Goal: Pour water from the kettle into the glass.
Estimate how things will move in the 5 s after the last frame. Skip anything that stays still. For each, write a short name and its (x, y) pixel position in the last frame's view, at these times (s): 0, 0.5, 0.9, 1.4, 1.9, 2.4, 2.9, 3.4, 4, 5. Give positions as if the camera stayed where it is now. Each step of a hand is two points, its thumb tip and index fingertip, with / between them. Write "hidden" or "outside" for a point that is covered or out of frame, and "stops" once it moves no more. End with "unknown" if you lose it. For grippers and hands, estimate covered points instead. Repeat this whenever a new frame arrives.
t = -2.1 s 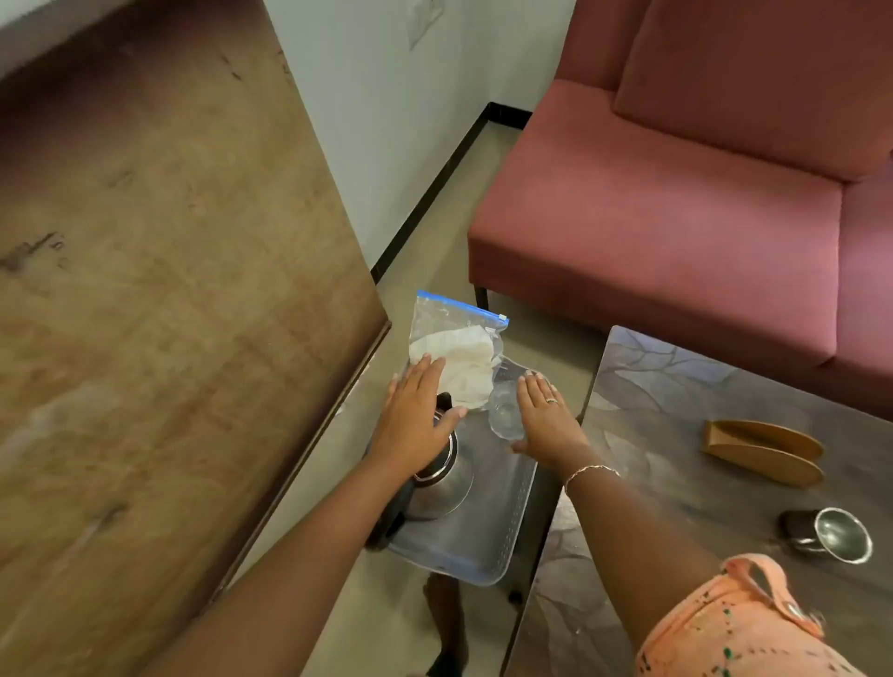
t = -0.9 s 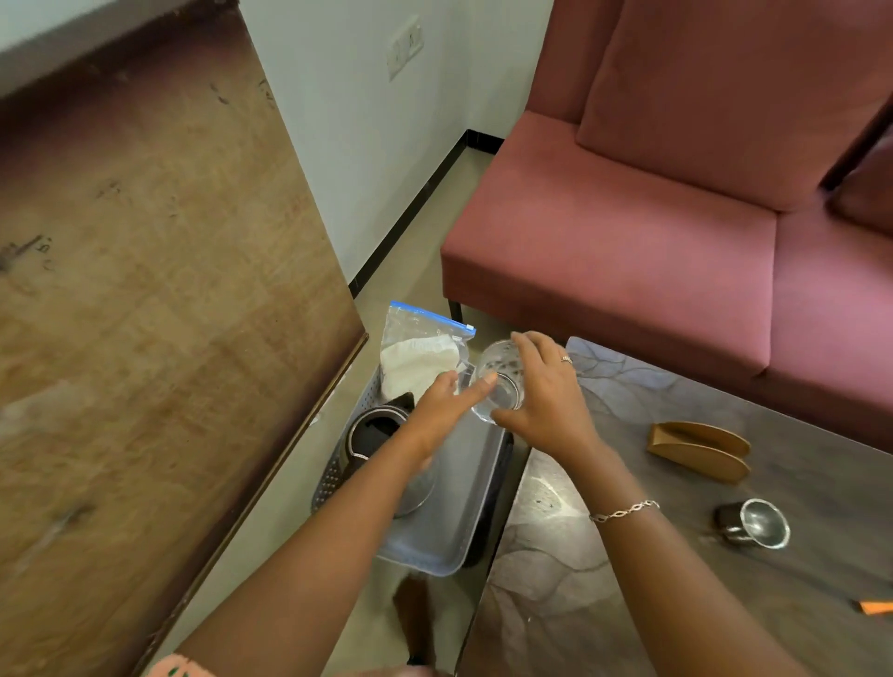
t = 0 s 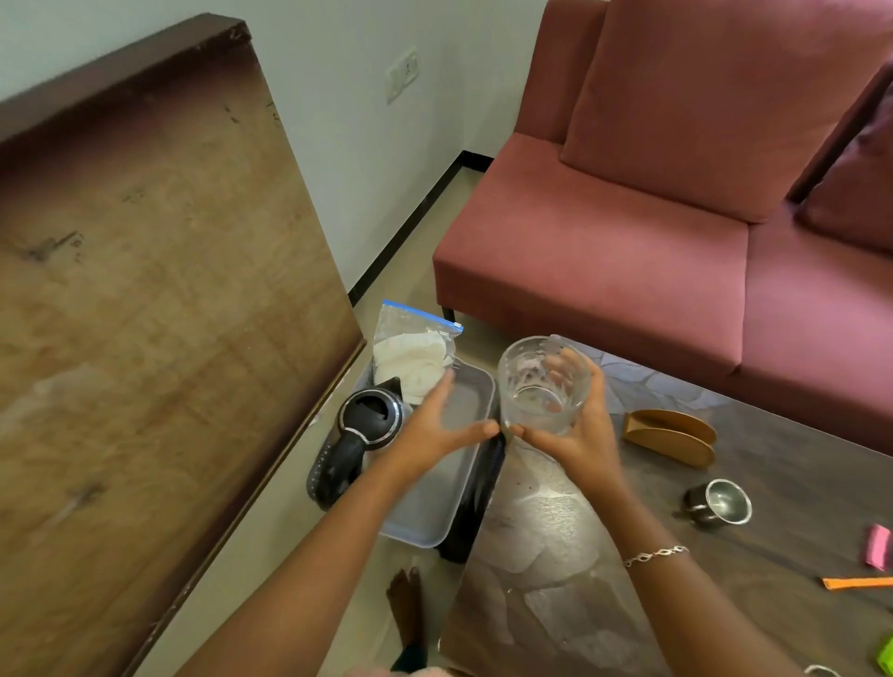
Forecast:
clear drinking glass: (541, 384) (537, 374) (560, 391) (636, 435) (717, 492) (731, 515) (735, 519) (735, 528) (739, 533) (749, 554)
steel kettle with black handle: (368, 436) (376, 439) (388, 429) (457, 364) (597, 396) (667, 441) (699, 461) (707, 475) (721, 479) (765, 511)
left hand: (486, 426)/(438, 377) (352, 499)/(337, 477) (353, 454)/(349, 434) (404, 306)/(411, 290) (552, 264)/(574, 231) (683, 287)/(685, 260) (760, 308)/(736, 284) (770, 318)/(756, 294) (808, 321)/(777, 293) (879, 352)/(839, 319)
right hand: (507, 428)/(553, 353) (499, 415)/(552, 342) (521, 431)/(577, 354) (593, 483)/(657, 394) (667, 545)/(736, 447) (684, 564)/(757, 476) (690, 571)/(752, 478) (688, 576)/(762, 489) (691, 584)/(764, 493) (711, 609)/(767, 510)

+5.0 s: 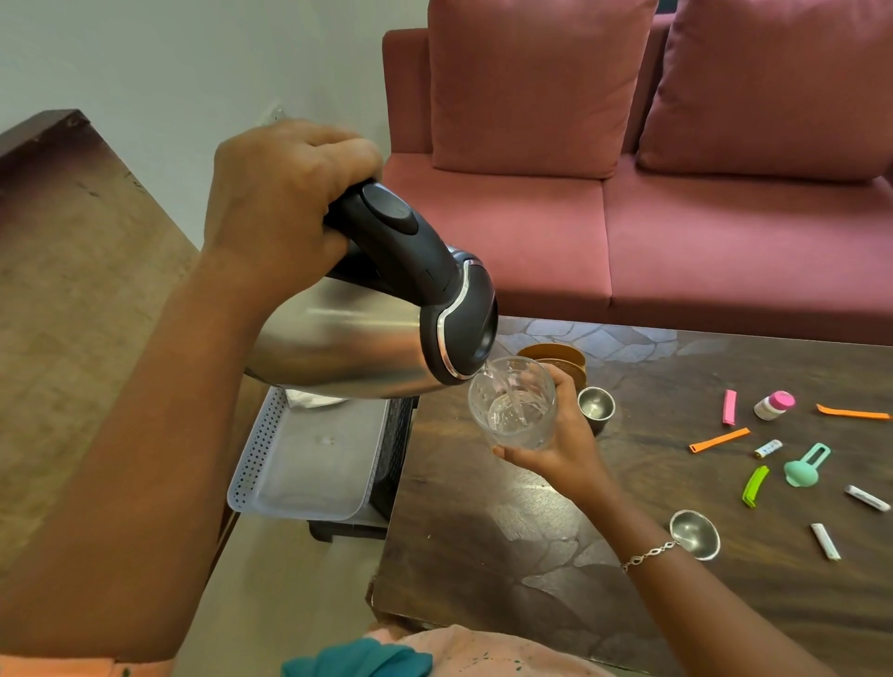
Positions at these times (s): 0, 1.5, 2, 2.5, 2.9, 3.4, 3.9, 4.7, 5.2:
clear drinking glass: (512, 403) (519, 419) (522, 418) stops
steel kettle with black handle: (371, 324) (380, 334) (389, 331) (394, 322) (392, 320) (391, 325) (392, 328) (385, 323) (383, 321)
left hand: (349, 195)/(362, 189) (368, 206)/(377, 202) (376, 204)/(386, 199) (388, 193)/(398, 187) (392, 192)/(399, 185) (398, 197)/(403, 194) (405, 199)/(406, 195) (402, 192)/(401, 183) (376, 198)/(387, 191)
right hand: (489, 452)/(523, 370) (493, 466)/(530, 384) (497, 465)/(534, 383) (501, 462)/(537, 381) (502, 464)/(538, 382) (500, 467)/(536, 386) (502, 468)/(536, 386) (497, 467)/(534, 385) (501, 461)/(539, 378)

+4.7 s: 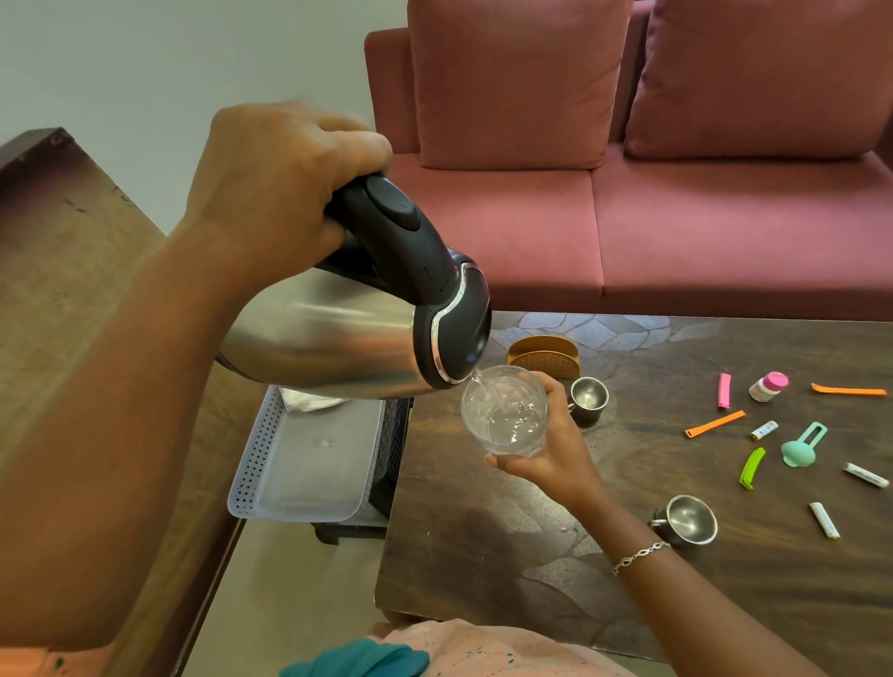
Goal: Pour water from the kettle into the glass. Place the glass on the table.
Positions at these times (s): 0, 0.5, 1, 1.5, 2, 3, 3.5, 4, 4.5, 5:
clear drinking glass: (505, 410) (507, 405) (510, 398) (455, 367) (390, 345) (354, 336) (395, 346) (484, 361) (577, 362) (646, 339)
steel kettle with black handle: (359, 321) (357, 319) (334, 355) (276, 390) (275, 417) (279, 442) stops
left hand: (357, 189)/(359, 180) (333, 196)/(347, 189) (264, 259)/(270, 244) (195, 386)/(180, 351) (240, 437)/(208, 422) (262, 477)/(239, 477) (308, 386)/(311, 397) (455, 361)/(472, 371) (563, 359)/(565, 368) (638, 367)/(597, 324)
right hand: (482, 459)/(515, 376) (485, 453)/(520, 368) (484, 446)/(521, 362) (427, 414)/(461, 331) (361, 393)/(399, 312) (329, 384)/(361, 306) (369, 393)/(402, 314) (458, 407)/(495, 329) (558, 388)/(585, 304) (636, 364)/(653, 300)

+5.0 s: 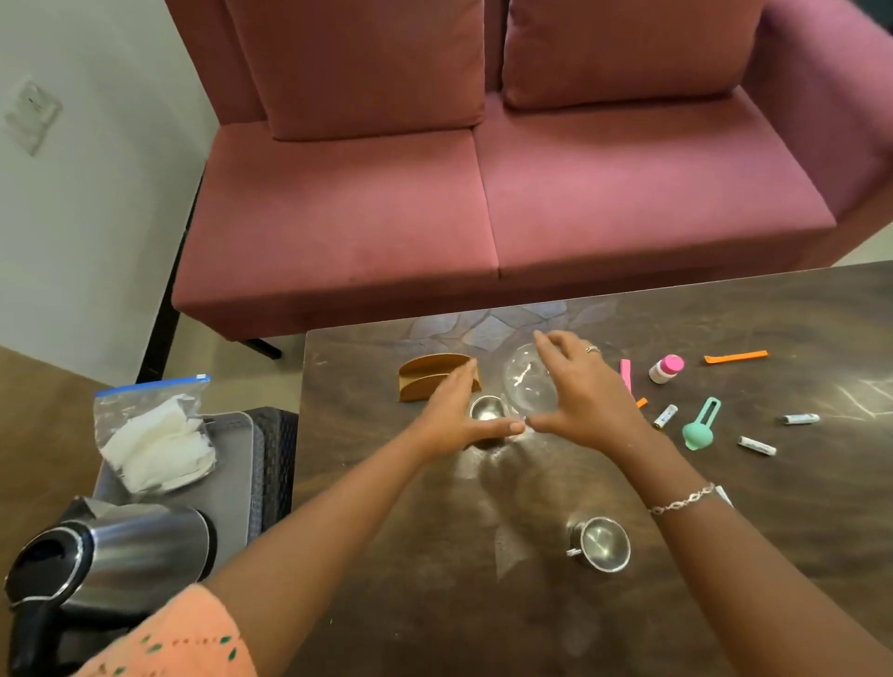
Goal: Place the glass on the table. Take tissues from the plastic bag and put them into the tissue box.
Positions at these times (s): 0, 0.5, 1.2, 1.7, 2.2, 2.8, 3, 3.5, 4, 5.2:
clear drinking glass: (532, 380) (548, 341) (550, 355) (547, 366) stops
clear zip bag with blue seal: (155, 436) (155, 436) (155, 436) (155, 436) (155, 436) (155, 436) (155, 436) (154, 431) (144, 435) (228, 382)
left hand: (524, 422)/(478, 359) (493, 380)/(471, 315) (477, 389)/(453, 332) (466, 401)/(432, 339) (366, 430)/(324, 369) (168, 476)/(115, 423) (122, 475)/(66, 428) (103, 459)/(58, 426) (73, 466)/(34, 443) (127, 311)/(129, 300)
right hand: (524, 416)/(535, 329) (544, 360)/(561, 308) (544, 371)/(568, 322) (517, 375)/(541, 320) (411, 417)/(433, 355) (238, 454)/(265, 391) (189, 464)/(219, 422) (184, 424)/(178, 421) (148, 416)/(147, 416) (252, 344)/(249, 345)

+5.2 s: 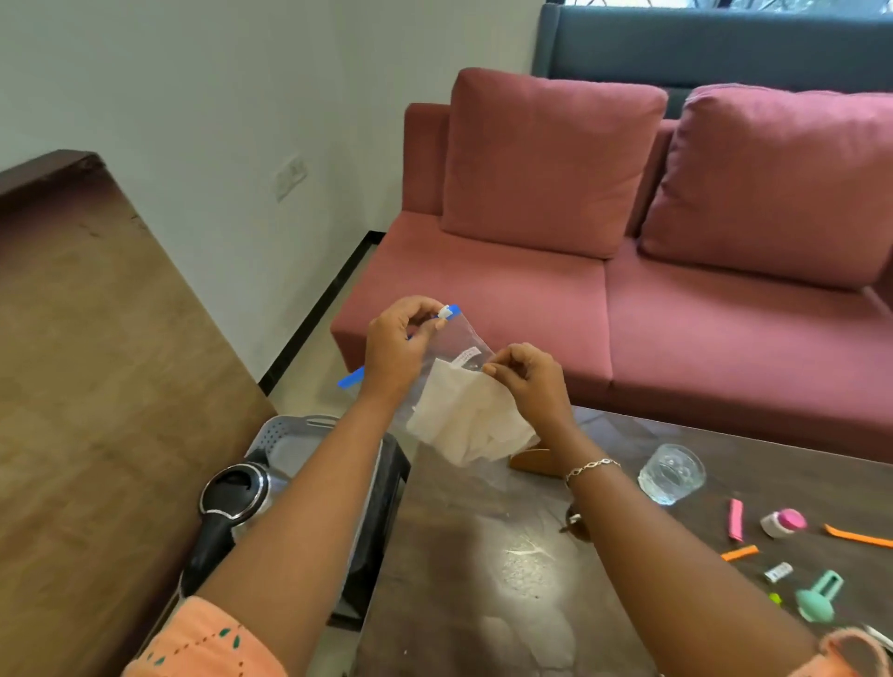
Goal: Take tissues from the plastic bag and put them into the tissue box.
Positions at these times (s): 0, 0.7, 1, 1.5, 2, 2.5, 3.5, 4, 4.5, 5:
clear zip bag with blue seal: (449, 391) (531, 354) (543, 343) (607, 312) (612, 343) (609, 350) (533, 386) (551, 379) (515, 416) (502, 424)
left hand: (440, 321)/(446, 315) (569, 272)/(549, 275) (564, 273)/(546, 273) (540, 287)/(538, 282) (573, 289)/(583, 295) (568, 308)/(576, 315) (511, 306)/(528, 309) (517, 363)/(571, 317) (524, 353)/(559, 343) (536, 356)/(564, 357)
right hand: (486, 368)/(487, 368) (565, 260)/(564, 268) (618, 238)/(613, 247) (697, 202)/(691, 219) (682, 221)/(679, 234) (667, 235)/(660, 247) (583, 384)/(587, 389) (607, 409)/(579, 407) (567, 419)/(559, 411) (519, 453)/(506, 402)

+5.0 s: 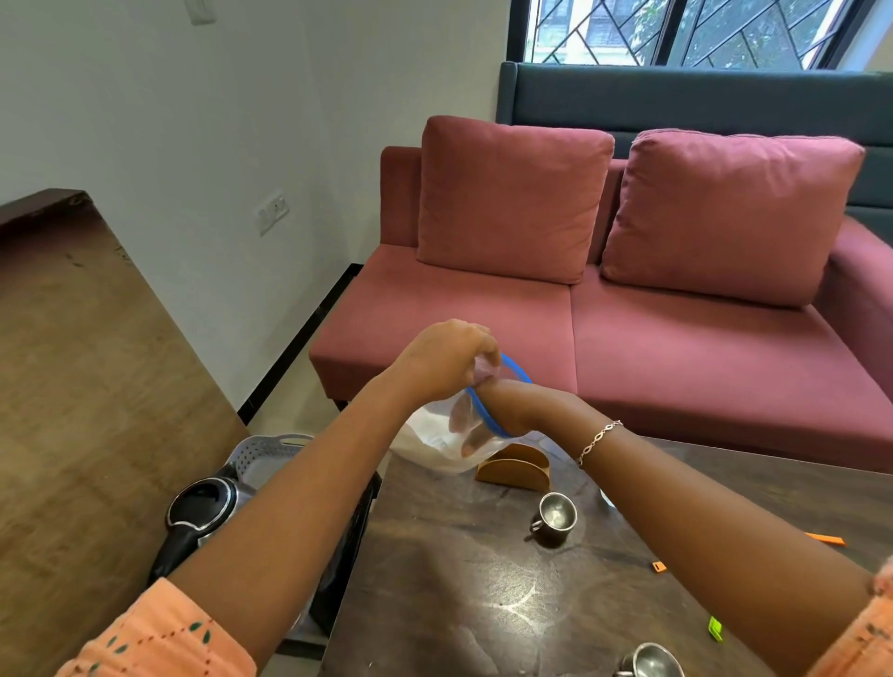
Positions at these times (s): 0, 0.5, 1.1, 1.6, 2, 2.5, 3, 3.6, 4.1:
clear zip bag with blue seal: (449, 423) (459, 431) (458, 439) (457, 438) (512, 439) (487, 423) (479, 436) (459, 463) (424, 599)
white tissue sheets: hidden hidden hidden hidden (520, 438) (530, 372) (589, 275) (504, 384) (452, 554)
left hand: (469, 355)/(495, 357) (458, 352)/(494, 362) (467, 355)/(497, 362) (463, 357)/(494, 361) (478, 363)/(512, 355) (477, 371)/(490, 372) (496, 388)/(490, 379) (459, 409)/(487, 396) (416, 584)/(429, 566)
right hand: (459, 444)/(451, 402) (487, 414)/(484, 420) (468, 425)/(463, 402) (463, 377)/(455, 361) (505, 378)/(514, 397) (556, 350)/(538, 363) (644, 231)/(618, 227) (514, 427)/(510, 398) (471, 572)/(462, 565)

